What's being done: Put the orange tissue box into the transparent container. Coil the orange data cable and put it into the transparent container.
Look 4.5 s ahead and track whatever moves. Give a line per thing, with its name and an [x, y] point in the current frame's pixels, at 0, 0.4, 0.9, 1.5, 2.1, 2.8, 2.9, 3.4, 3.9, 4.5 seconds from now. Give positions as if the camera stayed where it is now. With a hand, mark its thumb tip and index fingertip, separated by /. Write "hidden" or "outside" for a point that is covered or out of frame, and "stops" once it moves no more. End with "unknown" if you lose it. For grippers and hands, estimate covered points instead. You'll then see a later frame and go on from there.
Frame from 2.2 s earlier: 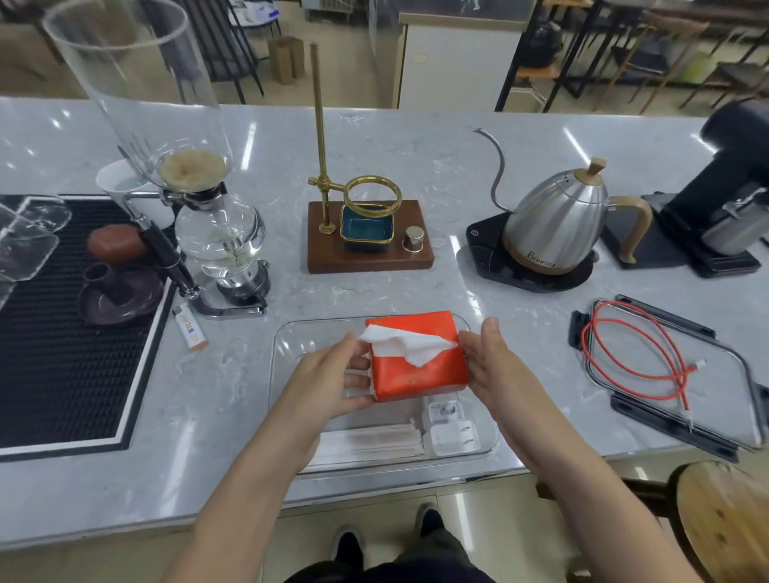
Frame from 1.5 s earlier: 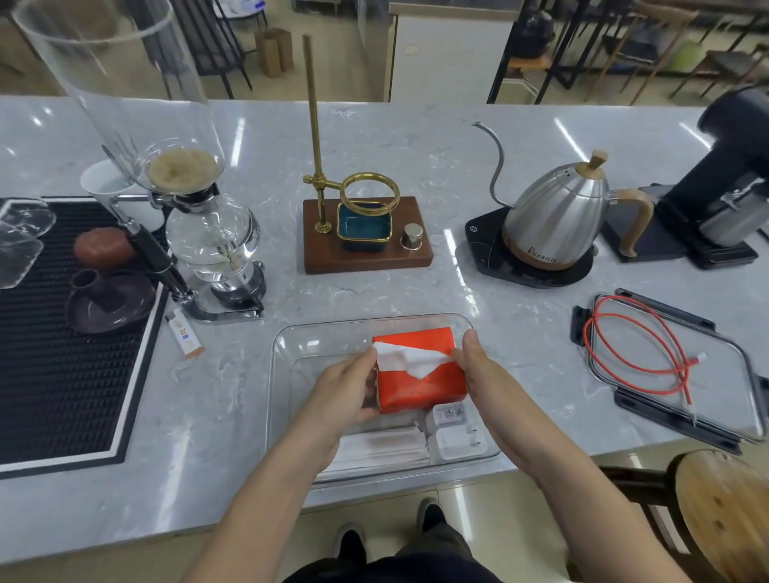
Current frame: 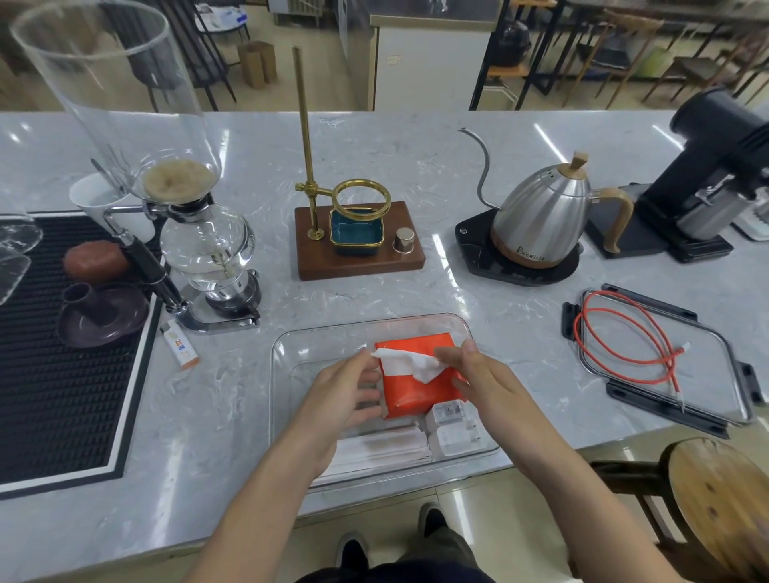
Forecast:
orange data cable: [627, 339] [627, 339] [627, 339] [627, 339] [627, 339] [626, 335] [627, 336] [688, 319] [752, 277] [710, 308]
left hand: [368, 348]/[388, 364] [360, 338]/[383, 351] [467, 318]/[486, 320] [622, 328]/[638, 329] [686, 373]/[685, 377] [693, 388]/[675, 391] [692, 386]/[678, 389] [693, 331]/[707, 339] [760, 285]/[726, 277] [647, 302]/[675, 308]
right hand: [470, 339]/[430, 347] [469, 360]/[456, 343] [571, 356]/[561, 337] [717, 364]/[709, 344] [707, 366]/[698, 350] [670, 374]/[663, 367] [669, 376]/[663, 369] [734, 319]/[721, 326] outside/[765, 291] outside

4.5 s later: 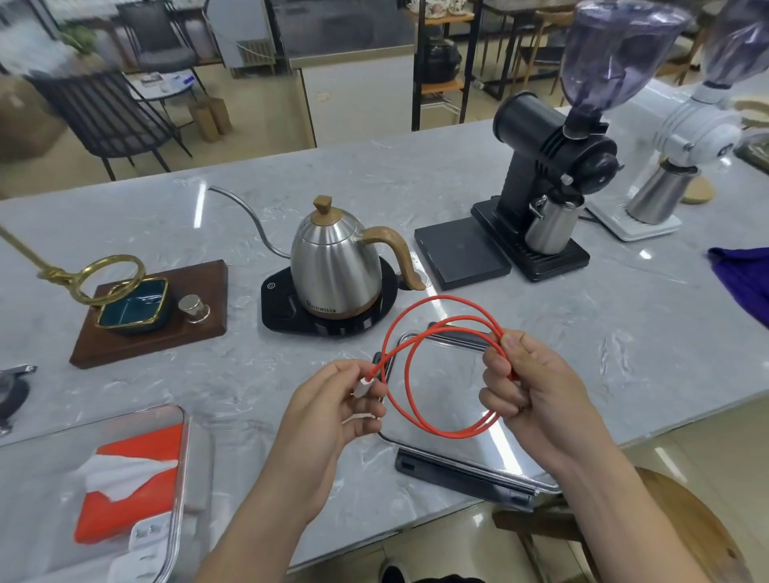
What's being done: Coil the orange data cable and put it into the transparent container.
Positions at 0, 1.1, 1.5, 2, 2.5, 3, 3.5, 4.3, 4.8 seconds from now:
orange data cable: [445, 364] [418, 367] [410, 361] [404, 367] [386, 384] [370, 391] [380, 403] [409, 458] [360, 433]
left hand: [355, 370]/[379, 376] [351, 347]/[370, 333] [356, 364]/[379, 358] [377, 346]/[384, 322] [369, 335]/[386, 348] [351, 347]/[381, 364] [356, 365]/[384, 369] [410, 398]/[456, 419] unknown
right hand: [501, 337]/[499, 353] [464, 344]/[439, 345] [455, 354]/[429, 358] [430, 372]/[419, 380] [393, 397]/[385, 395] [380, 413]/[378, 414] [444, 350]/[435, 343] [420, 386]/[415, 384] [435, 456]/[428, 459]

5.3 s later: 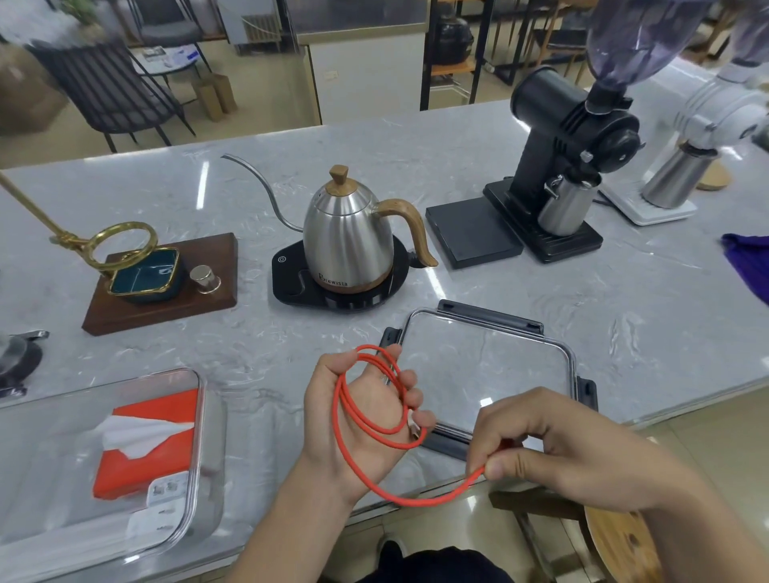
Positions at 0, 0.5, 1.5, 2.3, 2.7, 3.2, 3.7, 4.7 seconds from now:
orange data cable: [380, 409] [372, 403] [361, 400] [376, 411] [386, 413] [400, 422] [418, 444] [417, 444]
left hand: [372, 352]/[404, 350] [359, 358]/[397, 348] [350, 340]/[395, 338] [361, 343]/[403, 366] [374, 352]/[418, 361] [400, 366]/[443, 375] [429, 384]/[475, 397] [406, 358]/[453, 392]
right hand: [478, 461]/[468, 474] [493, 456]/[488, 457] [528, 428]/[524, 421] [540, 386]/[544, 364] [541, 366]/[544, 328] [517, 351]/[521, 310] [463, 346]/[455, 318] [408, 392]/[383, 363]

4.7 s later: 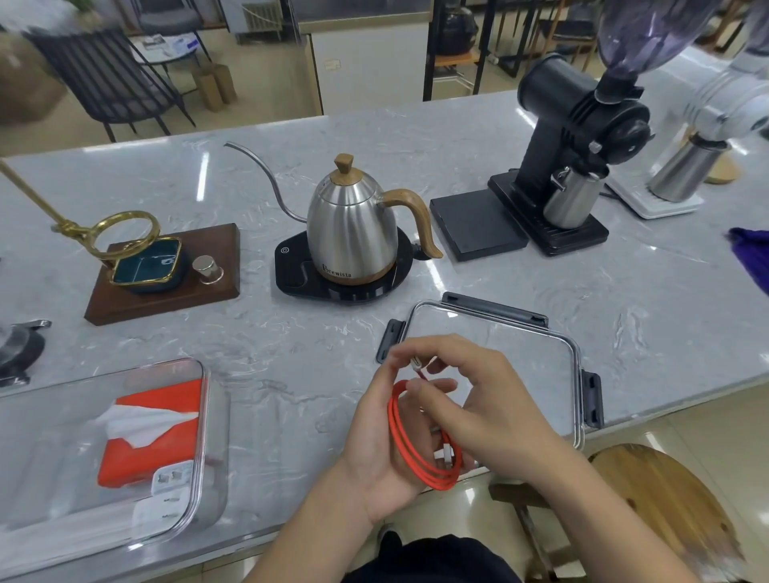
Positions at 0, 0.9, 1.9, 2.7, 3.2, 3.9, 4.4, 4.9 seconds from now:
orange data cable: [423, 435] [387, 421] [319, 403] outside outside [23, 454] [31, 460] [16, 459]
left hand: [412, 349]/[458, 384] [386, 353]/[420, 362] [310, 393]/[335, 339] outside/[29, 397] outside outside/[13, 459] outside/[22, 452] outside/[30, 477]
right hand: [414, 383]/[390, 354] [374, 433]/[355, 404] [375, 374]/[373, 383] [44, 425]/[34, 457] [51, 419]/[53, 438] [79, 419]/[73, 429] [90, 416]/[90, 421] [94, 419]/[72, 424]

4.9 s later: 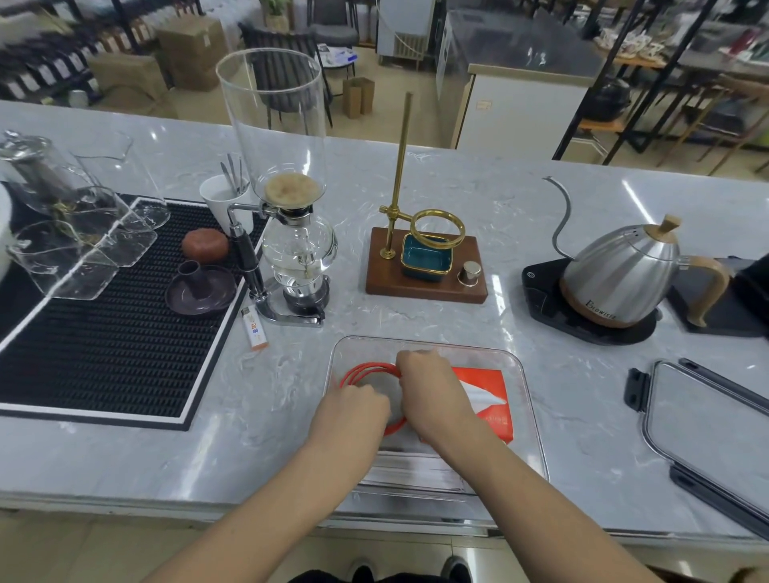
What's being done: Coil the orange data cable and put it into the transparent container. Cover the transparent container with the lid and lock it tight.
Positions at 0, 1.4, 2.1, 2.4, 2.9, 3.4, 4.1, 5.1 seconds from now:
orange data cable: [375, 392] [380, 398] [395, 397] stops
clear lid with dark latches: [715, 440] [715, 440] [715, 440] [715, 440] [715, 440] [715, 440] [715, 440] [731, 454]
left hand: [351, 412]/[364, 409] [372, 413]/[368, 418] [435, 378]/[418, 337] [529, 379]/[490, 305] [733, 440]/[660, 339] outside/[742, 381] [710, 432]/[680, 386] [669, 406]/[658, 368]
right hand: [421, 378]/[402, 376] [407, 407]/[388, 393] [448, 376]/[461, 328] [526, 381]/[563, 325] [722, 438]/outside outside outside outside

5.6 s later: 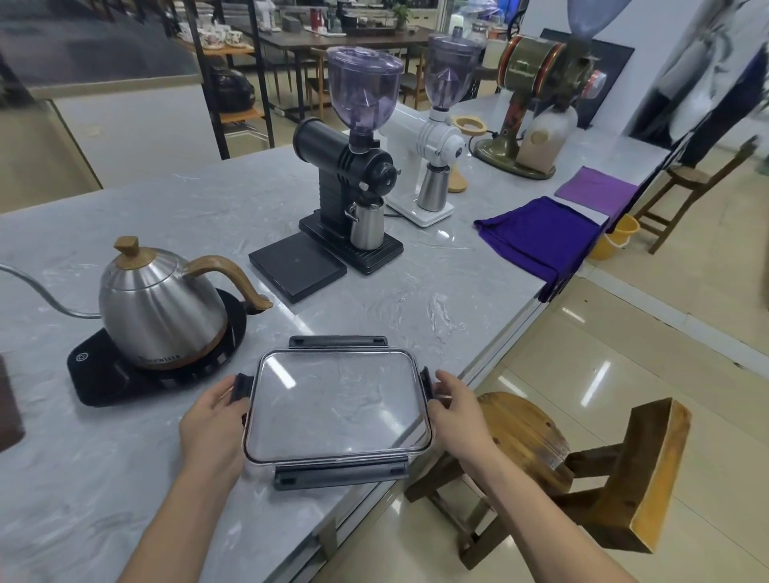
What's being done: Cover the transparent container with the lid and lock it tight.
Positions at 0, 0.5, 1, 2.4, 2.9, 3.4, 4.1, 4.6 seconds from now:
clear lid with dark latches: [338, 408] [285, 397] [170, 430] outside outside outside outside outside
left hand: [252, 404]/[238, 377] [152, 401]/[171, 385] outside/[27, 421] unknown
right hand: [434, 399]/[433, 369] [403, 357]/[379, 361] [354, 336]/[302, 363] [118, 438]/[55, 430] [64, 427]/[15, 405] outside outside outside

